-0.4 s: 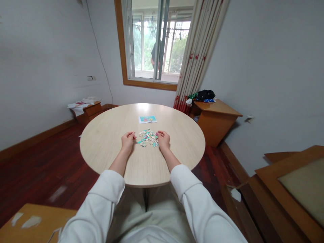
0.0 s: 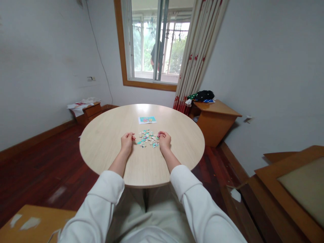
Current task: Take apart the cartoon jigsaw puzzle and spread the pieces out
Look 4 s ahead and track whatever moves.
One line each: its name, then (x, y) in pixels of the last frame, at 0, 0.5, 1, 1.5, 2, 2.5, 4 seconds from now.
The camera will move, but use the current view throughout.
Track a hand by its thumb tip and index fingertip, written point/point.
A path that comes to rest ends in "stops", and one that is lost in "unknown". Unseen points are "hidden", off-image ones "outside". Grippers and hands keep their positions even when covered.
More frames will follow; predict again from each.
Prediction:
right hand: (161, 135)/(158, 132) (164, 134)/(162, 131) (164, 135)/(161, 132) (164, 135)/(162, 132) (158, 135)/(156, 133) (146, 146)/(143, 146) (163, 139)/(160, 138)

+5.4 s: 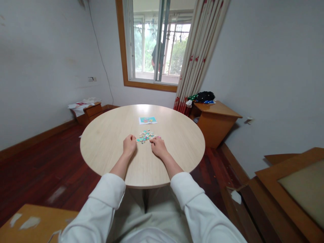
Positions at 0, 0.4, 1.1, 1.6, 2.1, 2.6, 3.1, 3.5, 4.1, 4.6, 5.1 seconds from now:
left hand: (134, 137)/(136, 140) (134, 138)/(136, 142) (146, 143)/(144, 136) (139, 141)/(143, 140) (140, 140)/(142, 139) (144, 140)/(144, 135) (144, 146)/(137, 140) (144, 143)/(139, 136) (142, 146)/(136, 136) (140, 140)/(136, 136) (130, 134)/(124, 139)
right hand: (153, 143)/(148, 142) (155, 143)/(152, 141) (149, 143)/(154, 134) (152, 142)/(153, 136) (153, 142)/(153, 137) (155, 135)/(155, 131) (159, 130)/(161, 128) (158, 133)/(161, 128) unknown

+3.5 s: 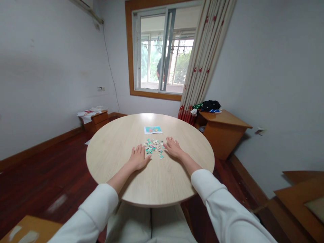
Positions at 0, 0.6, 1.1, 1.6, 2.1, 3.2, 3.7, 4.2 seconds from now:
left hand: (150, 155)/(144, 147) (147, 158)/(141, 147) (146, 152)/(142, 147) (135, 145)/(129, 150) (140, 148)/(136, 151) (139, 148)/(138, 145) stops

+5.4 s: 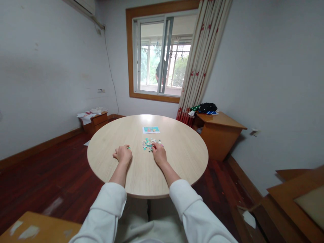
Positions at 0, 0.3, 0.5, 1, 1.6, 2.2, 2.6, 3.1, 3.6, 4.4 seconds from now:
left hand: (127, 149)/(129, 147) (132, 148)/(134, 145) (141, 150)/(145, 148) (143, 152)/(148, 149) (136, 150)/(139, 150) (134, 150)/(137, 151) (135, 148)/(139, 148) (147, 150)/(149, 149) (147, 149)/(147, 148) (145, 153)/(146, 152)

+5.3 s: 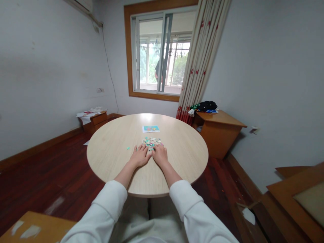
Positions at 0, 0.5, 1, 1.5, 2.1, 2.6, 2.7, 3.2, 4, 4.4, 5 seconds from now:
dark patterned jigsaw piece: hidden hidden hidden hidden hidden hidden hidden hidden (151, 155) (151, 154) (142, 154)
turquoise jigsaw piece: hidden hidden hidden hidden hidden hidden hidden hidden (156, 145) (168, 146) (168, 147)
left hand: (150, 154)/(149, 148) (149, 153)/(148, 150) (144, 146)/(142, 144) (143, 146)/(142, 147) (142, 147)/(141, 144) (147, 152)/(150, 153) (147, 153)/(150, 156) (149, 155)/(151, 154) (150, 156)/(150, 157) (150, 155)/(152, 155) (142, 160)/(144, 163)
right hand: (153, 150)/(152, 149) (153, 150)/(152, 149) (153, 150)/(152, 149) (154, 150)/(152, 149) (153, 150)/(153, 149) (154, 148)/(153, 149) (154, 148)/(153, 149) (154, 148)/(154, 149) (158, 144)/(156, 146) (170, 145)/(167, 144) (170, 148)/(167, 147)

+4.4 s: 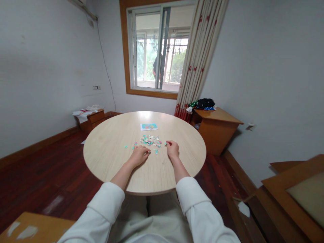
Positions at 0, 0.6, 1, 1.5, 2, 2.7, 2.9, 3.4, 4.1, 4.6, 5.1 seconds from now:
dark patterned jigsaw piece: (149, 153) (140, 153) (133, 153) (125, 153) stops
left hand: (148, 154)/(150, 153) (140, 158)/(142, 161) (126, 156)/(128, 157) (143, 155)/(142, 151) (147, 154)/(142, 148) (149, 156)/(150, 152) (147, 154)/(147, 152) (146, 154)/(146, 152) (146, 154)/(146, 153) (152, 162)/(154, 154) (148, 156)/(148, 153)
right hand: (168, 143)/(165, 142) (169, 145)/(165, 145) (163, 145)/(160, 145) (156, 152)/(153, 152) (157, 151)/(153, 153) (163, 150)/(160, 152) (162, 149)/(159, 147) (160, 149)/(157, 149) (159, 149)/(159, 153) (156, 151)/(154, 149) (156, 150)/(154, 149)

